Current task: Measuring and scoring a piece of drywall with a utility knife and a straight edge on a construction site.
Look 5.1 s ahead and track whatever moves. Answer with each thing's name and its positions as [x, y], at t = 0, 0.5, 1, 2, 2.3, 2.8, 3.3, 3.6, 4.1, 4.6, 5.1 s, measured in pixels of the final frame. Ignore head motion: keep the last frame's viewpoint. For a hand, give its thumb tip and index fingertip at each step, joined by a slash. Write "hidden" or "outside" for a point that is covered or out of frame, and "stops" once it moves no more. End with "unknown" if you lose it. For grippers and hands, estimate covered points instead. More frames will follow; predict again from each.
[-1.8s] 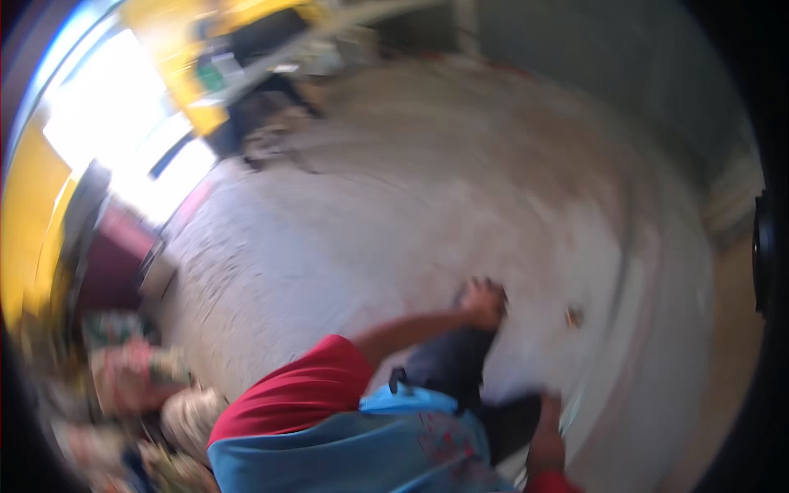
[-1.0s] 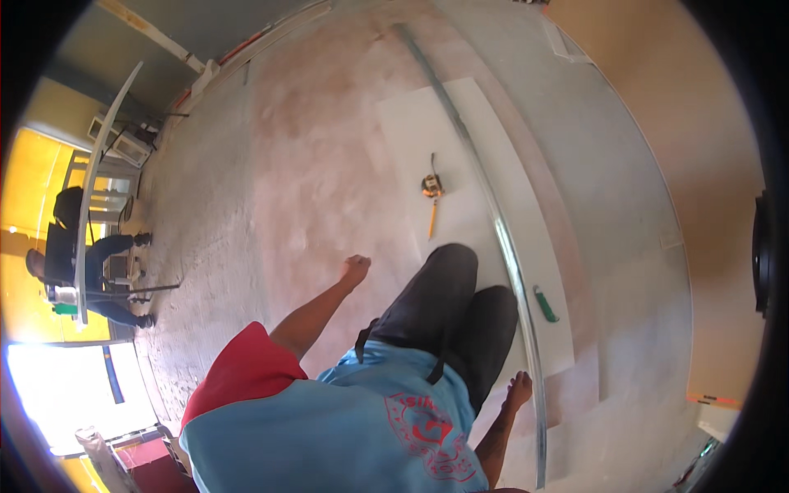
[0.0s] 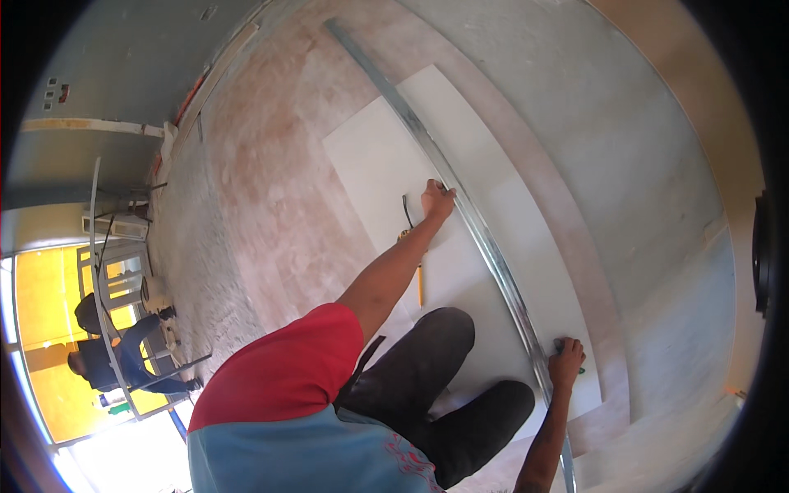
green utility knife: [567, 352] [548, 440] [526, 433] [516, 420] [524, 434] [522, 432] [509, 420] [526, 435] stops
long metal channel straight edge: [482, 240] [484, 253] [484, 260] [514, 318] [538, 348] [539, 351] [512, 308] [493, 279] stops
left hand: [454, 191]/[442, 189] [442, 186]/[432, 183] [436, 180]/[427, 177] [402, 163]/[400, 156] [429, 168]/[423, 172] [427, 165]/[420, 170] [394, 152]/[398, 146] [433, 175]/[428, 176] stops
right hand: [560, 357]/[564, 343] [581, 435]/[578, 425] [552, 426]/[541, 428] [544, 418]/[540, 415] [549, 429]/[542, 431] [546, 426]/[540, 430] [533, 413]/[531, 410] [553, 427]/[544, 431] stops

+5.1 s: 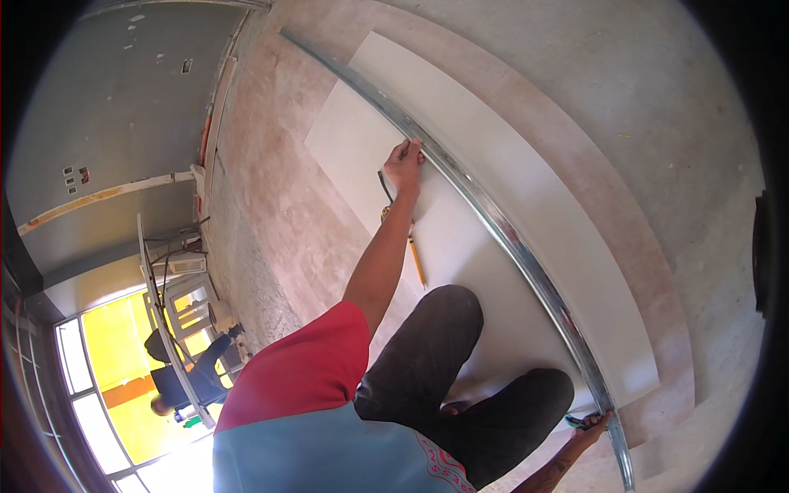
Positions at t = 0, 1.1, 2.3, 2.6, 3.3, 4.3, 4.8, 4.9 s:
green utility knife: [582, 423] [583, 425] [574, 412] [575, 411] [573, 413] [592, 389] [581, 374] [582, 371]
long metal channel straight edge: [505, 237] [507, 238] [559, 313] [559, 313] [558, 313] [534, 267] stops
left hand: [416, 141]/[412, 141] [417, 140]/[413, 141] [560, 307]/[520, 240] [559, 305]/[520, 237] [559, 305]/[519, 239] [570, 312]/[536, 243] stops
right hand: [614, 412]/[604, 415] [613, 414]/[604, 418] [608, 399]/[600, 406] [608, 400]/[600, 407] [608, 401]/[600, 406] [589, 408]/[595, 382] [574, 390]/[574, 371] [575, 385]/[575, 370]

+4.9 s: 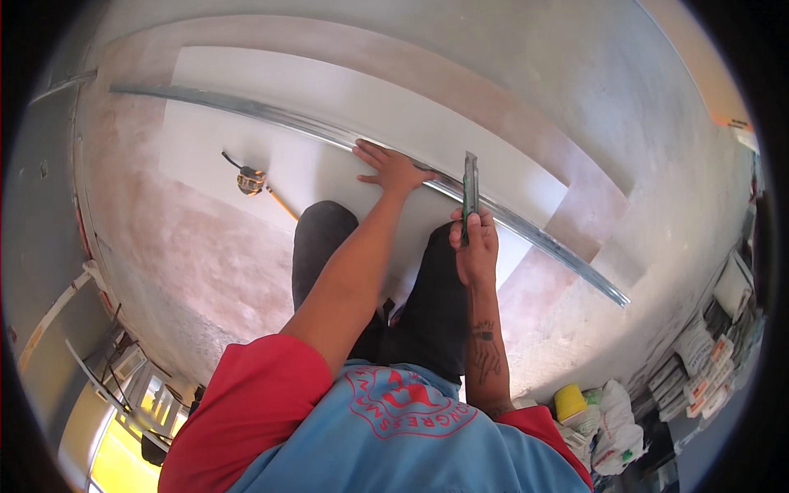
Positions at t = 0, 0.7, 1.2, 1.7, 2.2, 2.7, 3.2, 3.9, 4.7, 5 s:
green utility knife: [470, 200] [462, 229] [472, 209] [470, 211] [470, 207] [495, 245] [404, 386] [637, 423] hidden hidden
long metal channel straight edge: [380, 152] [427, 177] [429, 160] [423, 164] [423, 163] [404, 109] stops
left hand: [436, 175]/[373, 138] [446, 172]/[417, 129] [425, 159]/[377, 121] [429, 166]/[377, 127] [433, 164]/[376, 125] [388, 175]/[349, 141] [364, 398]/[341, 367] [654, 373]/[651, 336] [740, 303]/[735, 294] unknown
right hand: [472, 213]/[464, 204] [454, 234]/[466, 236] [466, 215]/[475, 219] [464, 217]/[472, 219] [464, 215]/[472, 218] [486, 252]/[496, 249] [406, 390]/[416, 387] [638, 429]/[629, 422] [666, 383]/[664, 380] [695, 344]/[693, 342]

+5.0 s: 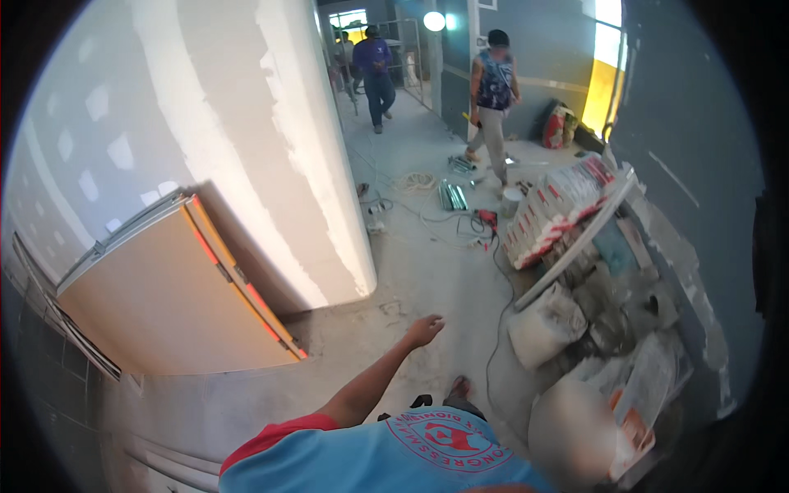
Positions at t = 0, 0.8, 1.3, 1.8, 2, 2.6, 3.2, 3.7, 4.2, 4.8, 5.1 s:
green utility knife: hidden [462, 145] [444, 130] [443, 127] [447, 126] [441, 124] [440, 125] [442, 127] [443, 126] [466, 101] [466, 105]
left hand: [439, 328]/[435, 324] [390, 277]/[385, 278] [435, 116]/[433, 119] [436, 119]/[435, 120] [436, 114]/[437, 117] [433, 115]/[433, 117] [434, 117]/[433, 120] [434, 118]/[435, 121] [435, 118]/[437, 123] [448, 87]/[452, 93] [464, 97]/[464, 99]
right hand: [481, 466]/[483, 465] [466, 144]/[462, 146] [446, 129]/[444, 134] [445, 130]/[444, 132] [446, 128]/[445, 131] [441, 126]/[441, 130] [442, 127]/[442, 131] [444, 129]/[444, 132] [447, 129]/[445, 132] [466, 104]/[465, 106] [465, 107]/[464, 107]

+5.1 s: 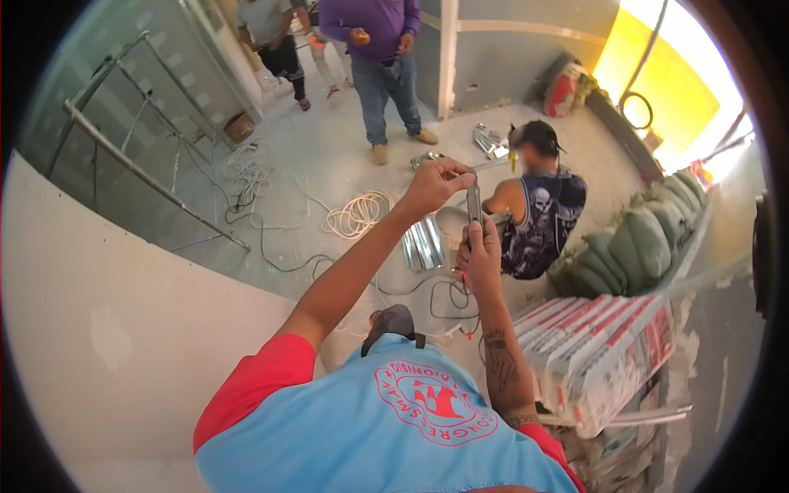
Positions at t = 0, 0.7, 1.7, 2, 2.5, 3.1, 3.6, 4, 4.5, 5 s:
green utility knife: [475, 210] [398, 110] [390, 92] [398, 88] [398, 83] [399, 80] [403, 99] [504, 316] outside outside
left hand: [470, 178]/[470, 175] [394, 91]/[392, 88] [358, 165]/[361, 172] [365, 168]/[367, 174] [369, 169]/[371, 175] [369, 178]/[371, 184] [372, 184]/[374, 190] [424, 238]/[416, 240] [487, 433]/[480, 417] outside
right hand: [474, 222]/[470, 213] [400, 116]/[398, 121] [390, 97]/[388, 101] [399, 94]/[396, 99] [401, 88]/[398, 92] [402, 85]/[397, 89] [408, 101]/[402, 110] [491, 321]/[497, 322] outside outside

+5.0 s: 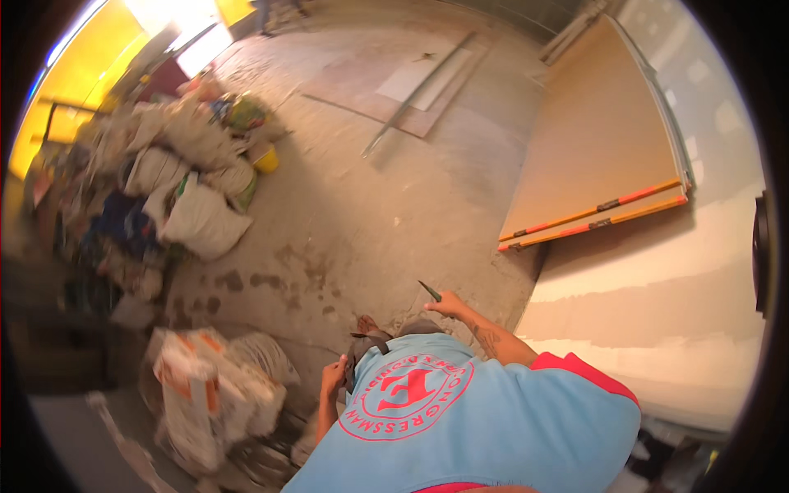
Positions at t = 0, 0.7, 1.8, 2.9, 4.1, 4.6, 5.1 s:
green utility knife: [433, 293] [404, 120] [386, 57] [397, 62] [395, 120] [402, 109] [386, 127]
long metal channel straight edge: [417, 90] [417, 90] [417, 90] [417, 90] [437, 88] [436, 89] [431, 93]
left hand: [346, 355]/[350, 370] [362, 149]/[362, 151] outside [415, 38]/[409, 38] [456, 67]/[455, 65] [456, 65]/[455, 64] [450, 70]/[453, 70]
right hand: [425, 308]/[439, 309] [396, 121]/[399, 132] [380, 55]/[381, 61] [401, 63]/[394, 62] [401, 123]/[397, 122] [409, 101]/[405, 107] [390, 128]/[391, 135]

